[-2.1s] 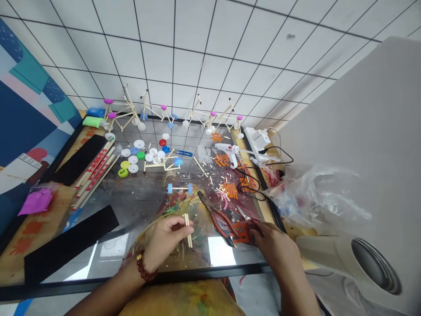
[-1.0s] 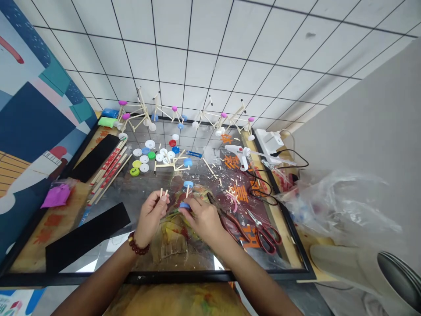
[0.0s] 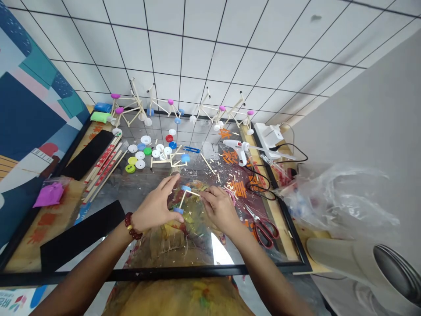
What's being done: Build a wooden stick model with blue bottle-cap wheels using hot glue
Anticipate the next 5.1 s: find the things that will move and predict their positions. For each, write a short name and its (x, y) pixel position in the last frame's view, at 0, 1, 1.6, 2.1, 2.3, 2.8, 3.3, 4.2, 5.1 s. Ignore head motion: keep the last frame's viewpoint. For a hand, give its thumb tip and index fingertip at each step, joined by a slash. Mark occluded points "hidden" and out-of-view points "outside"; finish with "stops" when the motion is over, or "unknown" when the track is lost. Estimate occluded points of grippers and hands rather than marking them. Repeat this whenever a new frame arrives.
wooden axle with two blue bottle-cap wheels: (182, 199) (169, 189) (179, 189) stops
white hot glue gun: (238, 148) (238, 148) (242, 148) (242, 157) (238, 168) (241, 185) (246, 178) (229, 174) (213, 183)
left hand: (184, 217)/(181, 175) (175, 203)/(173, 192) (174, 206)/(176, 193) (174, 201)/(176, 198) (181, 194)/(182, 191) (215, 183)/(211, 183) unknown
right hand: (204, 198)/(197, 196) (199, 197)/(197, 195) (240, 157)/(248, 151) (241, 158)/(236, 161) (233, 173)/(229, 173) (232, 187)/(226, 180) (239, 182)/(234, 171) (221, 180)/(219, 178) (211, 193)/(208, 190)

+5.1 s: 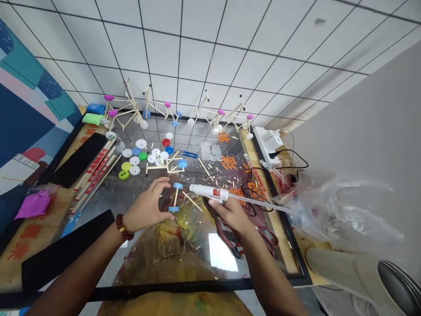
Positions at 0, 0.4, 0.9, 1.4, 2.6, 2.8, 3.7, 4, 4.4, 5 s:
wooden axle with two blue bottle-cap wheels: (176, 197) (175, 197) (176, 195) (197, 211) (173, 206) stops
white hot glue gun: (211, 193) (216, 191) (230, 180) (227, 188) (208, 196) (208, 199) (201, 202) stops
left hand: (173, 215)/(171, 190) (171, 201)/(167, 191) (178, 210)/(173, 205) (194, 231)/(197, 228) (171, 220)/(173, 212) (171, 220)/(173, 216) (169, 218)/(173, 212) (169, 218)/(173, 215) stops
right hand: (209, 202)/(205, 199) (207, 197)/(207, 195) (211, 187)/(217, 185) (204, 204)/(210, 195) (201, 205)/(199, 198) (200, 207)/(197, 200) (195, 208)/(200, 210) stops

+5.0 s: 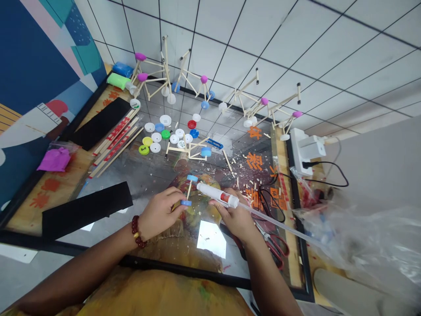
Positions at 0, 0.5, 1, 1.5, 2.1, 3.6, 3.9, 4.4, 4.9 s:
white hot glue gun: (220, 196) (219, 196) (218, 199) (220, 200) (217, 197) (217, 199) (225, 199) (250, 180) (254, 175)
left hand: (185, 204)/(189, 204) (185, 204)/(189, 203) (185, 204)/(189, 203) (185, 204)/(189, 203) (185, 204)/(188, 203) (184, 204)/(188, 203) (184, 205)/(187, 197) (165, 183)/(173, 180) (168, 185)/(166, 178)
right hand: (212, 200)/(216, 201) (212, 201)/(218, 203) (211, 200)/(218, 203) (212, 204)/(217, 203) (211, 200)/(216, 200) (209, 201)/(214, 200) (215, 201)/(219, 201) (237, 185)/(241, 182) unknown

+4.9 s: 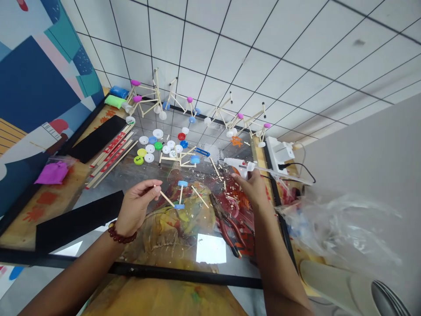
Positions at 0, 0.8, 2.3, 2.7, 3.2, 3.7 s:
short wooden stick: (167, 199) (186, 203) (191, 189) (191, 190) (191, 189) (195, 190)
left hand: (162, 189)/(161, 183) (177, 200)/(172, 198) (178, 208)/(185, 198) (179, 208)/(184, 204) (178, 208)/(184, 204) (179, 210)/(183, 198)

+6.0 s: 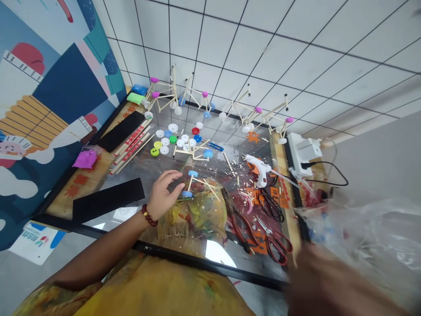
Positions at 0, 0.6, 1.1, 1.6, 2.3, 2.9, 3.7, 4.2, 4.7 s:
white hot glue gun: (260, 169) (260, 169) (260, 169) (260, 169) (269, 164) (231, 202) (259, 179) (267, 171) (267, 173)
left hand: (182, 183)/(183, 176) (183, 182)/(183, 175) (183, 181)/(183, 175) (181, 181)/(182, 175) (182, 183)/(184, 177) (189, 195)/(186, 189) (192, 198)/(186, 187) (190, 198)/(184, 188) (194, 199)/(186, 189)

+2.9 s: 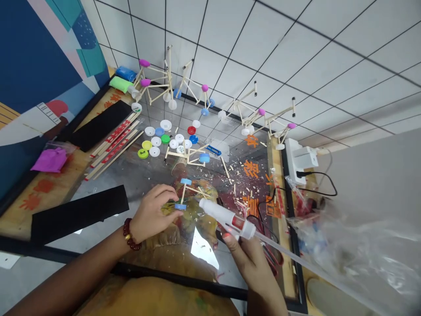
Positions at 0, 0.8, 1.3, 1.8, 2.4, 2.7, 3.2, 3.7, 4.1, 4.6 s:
white hot glue gun: (229, 220) (259, 193) (266, 181) (268, 186) (268, 186) (268, 186) (268, 186) (266, 184) (274, 198) (223, 209)
left hand: (180, 208)/(178, 201) (184, 210)/(178, 198) (182, 210)/(175, 200) (186, 212)/(178, 200) (175, 206)/(185, 204) (174, 206)/(187, 206) (181, 211)/(187, 203) (181, 211)/(187, 202) (179, 209)/(188, 205) (170, 207)/(186, 202)
right hand: (224, 233)/(216, 219) (251, 200)/(251, 194) (263, 187)/(267, 198) (186, 200)/(181, 192) (184, 200)/(182, 198) (183, 201)/(182, 198) (261, 207)/(257, 206) (257, 190)/(263, 195) (265, 209)/(265, 206) (224, 222)/(223, 210)

